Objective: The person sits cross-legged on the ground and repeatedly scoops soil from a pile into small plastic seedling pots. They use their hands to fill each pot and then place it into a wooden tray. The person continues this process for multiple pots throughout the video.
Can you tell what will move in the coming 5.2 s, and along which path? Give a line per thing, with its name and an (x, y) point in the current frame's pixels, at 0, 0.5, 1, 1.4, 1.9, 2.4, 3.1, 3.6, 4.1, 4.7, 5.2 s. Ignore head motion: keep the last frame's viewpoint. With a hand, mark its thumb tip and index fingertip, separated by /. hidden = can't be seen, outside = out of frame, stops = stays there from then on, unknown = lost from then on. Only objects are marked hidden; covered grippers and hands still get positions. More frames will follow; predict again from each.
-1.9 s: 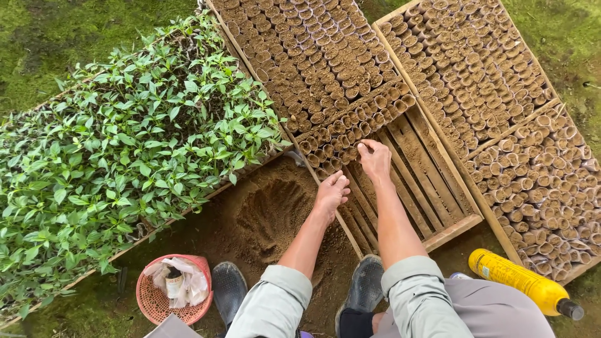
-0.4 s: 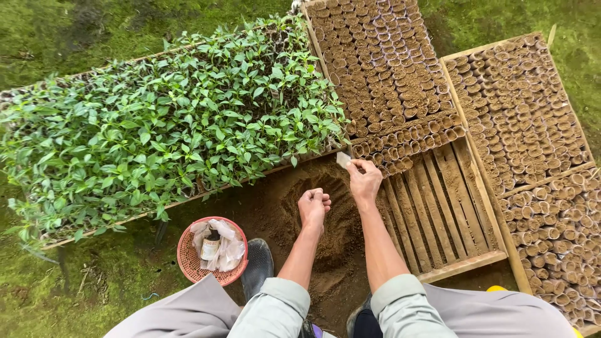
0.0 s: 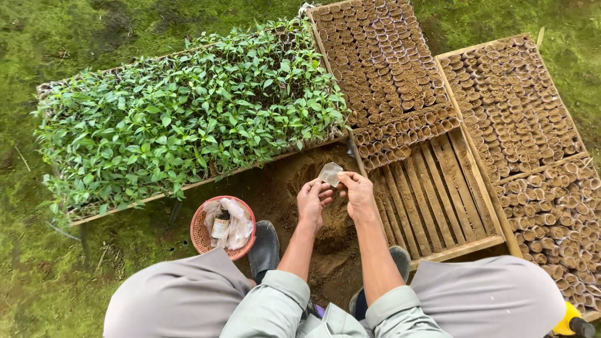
small translucent plastic seedling bag: (330, 174) (328, 186) (322, 189) (318, 192) (318, 197) (319, 195) (312, 196) (312, 194) (316, 194) (318, 194) (320, 197)
left hand: (318, 182)/(320, 181) (326, 195)/(323, 190) (320, 195)/(323, 198) (318, 195)/(320, 200) (321, 199)/(321, 205) (319, 200)/(319, 201) (309, 199)/(309, 199) (309, 198)/(307, 197) (316, 198)/(316, 198) (319, 198)/(320, 198) (306, 192)/(315, 194)
right hand: (339, 174)/(340, 174) (336, 182)/(336, 187) (332, 187)/(332, 191) (319, 198)/(323, 191) (325, 197)/(322, 198) (323, 198)/(322, 199) (317, 215)/(332, 210) (323, 198)/(322, 194) stops

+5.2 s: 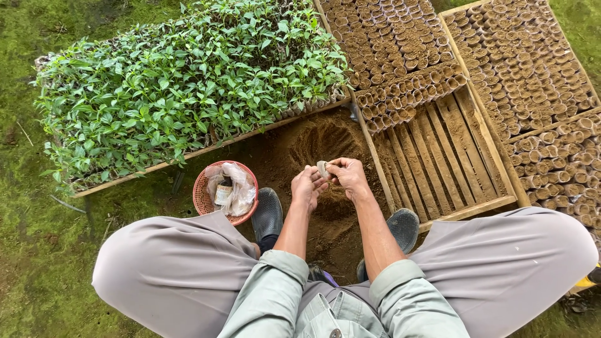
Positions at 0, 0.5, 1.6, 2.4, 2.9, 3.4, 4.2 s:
left hand: (308, 165)/(317, 168) (321, 169)/(318, 168) (312, 166)/(312, 167) (312, 165)/(312, 165) (311, 165)/(311, 165) (311, 163)/(312, 164) (312, 153)/(313, 156)

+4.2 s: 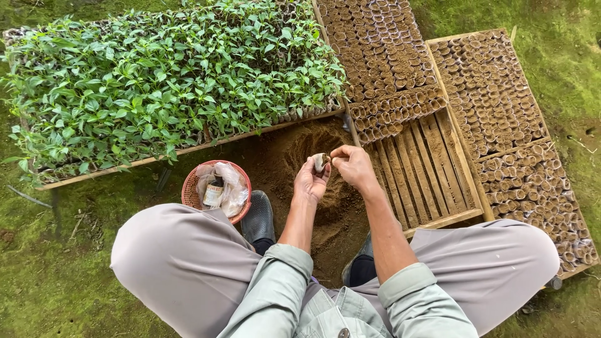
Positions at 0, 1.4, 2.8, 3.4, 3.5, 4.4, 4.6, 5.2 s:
right hand: (335, 164)/(329, 157) (327, 172)/(333, 158) (327, 159)/(330, 159) (331, 156)/(327, 151) (330, 155)/(327, 150) (334, 153)/(329, 148) (335, 154)/(329, 149) (334, 163)/(328, 155)

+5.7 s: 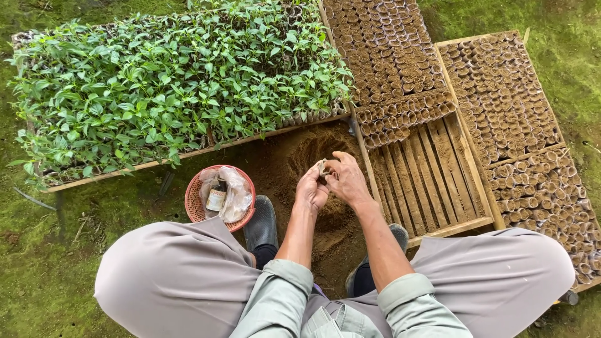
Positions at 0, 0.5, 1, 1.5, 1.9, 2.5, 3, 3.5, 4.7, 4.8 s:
left hand: (316, 166)/(319, 161) (319, 163)/(322, 160) (305, 166)/(311, 164) (305, 160)/(311, 155) (305, 161)/(310, 155) (312, 163)/(315, 156) (314, 163)/(317, 156) (315, 162)/(318, 157) (303, 166)/(308, 163) (303, 167)/(307, 163)
right hand: (329, 177)/(325, 166) (327, 172)/(324, 169) (329, 162)/(330, 155) (316, 201)/(314, 180) (324, 190)/(322, 186) (336, 157)/(333, 154) (335, 159)/(332, 154) (336, 156)/(331, 152) (327, 176)/(329, 165) (322, 184)/(323, 172)

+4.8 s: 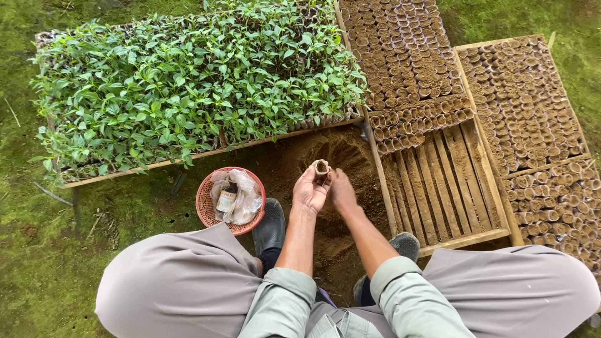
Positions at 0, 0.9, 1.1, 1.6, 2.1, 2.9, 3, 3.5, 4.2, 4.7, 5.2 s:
small translucent plastic seedling bag: (321, 169) (328, 164) (330, 163) (331, 164) (326, 165) (321, 165) (323, 165) (324, 164) (325, 164) (325, 167) (350, 162)
left hand: (311, 167)/(316, 164) (318, 160)/(322, 156) (320, 161)/(323, 156) (322, 161)/(325, 157) (316, 162)/(321, 160) (310, 161)/(317, 159) (312, 161)/(317, 159) (314, 161)/(318, 157) (315, 161)/(320, 156) (315, 163)/(319, 161) (348, 158)/(353, 159)
right hand: (330, 185)/(332, 172) (348, 160)/(347, 156) (341, 160)/(338, 154) (342, 159)/(337, 153) (337, 157)/(342, 153) (337, 188)/(335, 185) (342, 173)/(345, 169) (329, 161)/(326, 156) (329, 157)/(335, 154) (329, 163)/(330, 160) (353, 163)/(351, 156)

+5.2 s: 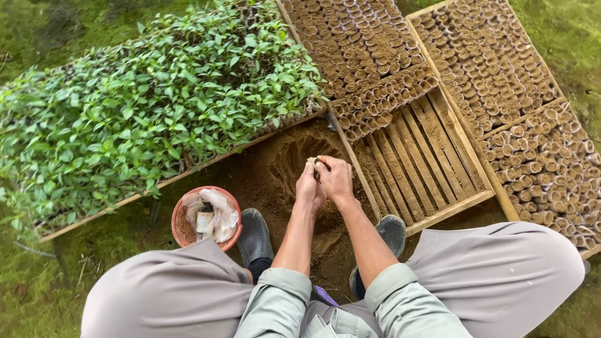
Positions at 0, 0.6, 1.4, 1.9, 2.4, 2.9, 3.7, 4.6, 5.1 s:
small translucent plastic seedling bag: (314, 166) (400, 124) (391, 120) (383, 115) stops
small translucent plastic seedling bag: hidden hidden hidden hidden hidden hidden hidden (318, 150) (304, 167)
left hand: (312, 161)/(319, 161) (409, 127)/(397, 126) (382, 132)/(383, 143) (363, 149)/(366, 157) (291, 176)/(298, 181) (287, 180)/(291, 182) (294, 168)/(297, 167) (303, 172)/(301, 170) (300, 168)/(299, 170)
right hand: (317, 165)/(315, 159) (406, 128)/(406, 123) (392, 119)/(392, 116) (397, 124)/(401, 120) (305, 171)/(302, 170) (308, 168)/(309, 170) (326, 126)/(324, 124) (322, 155)/(325, 150) (319, 159)/(315, 169)

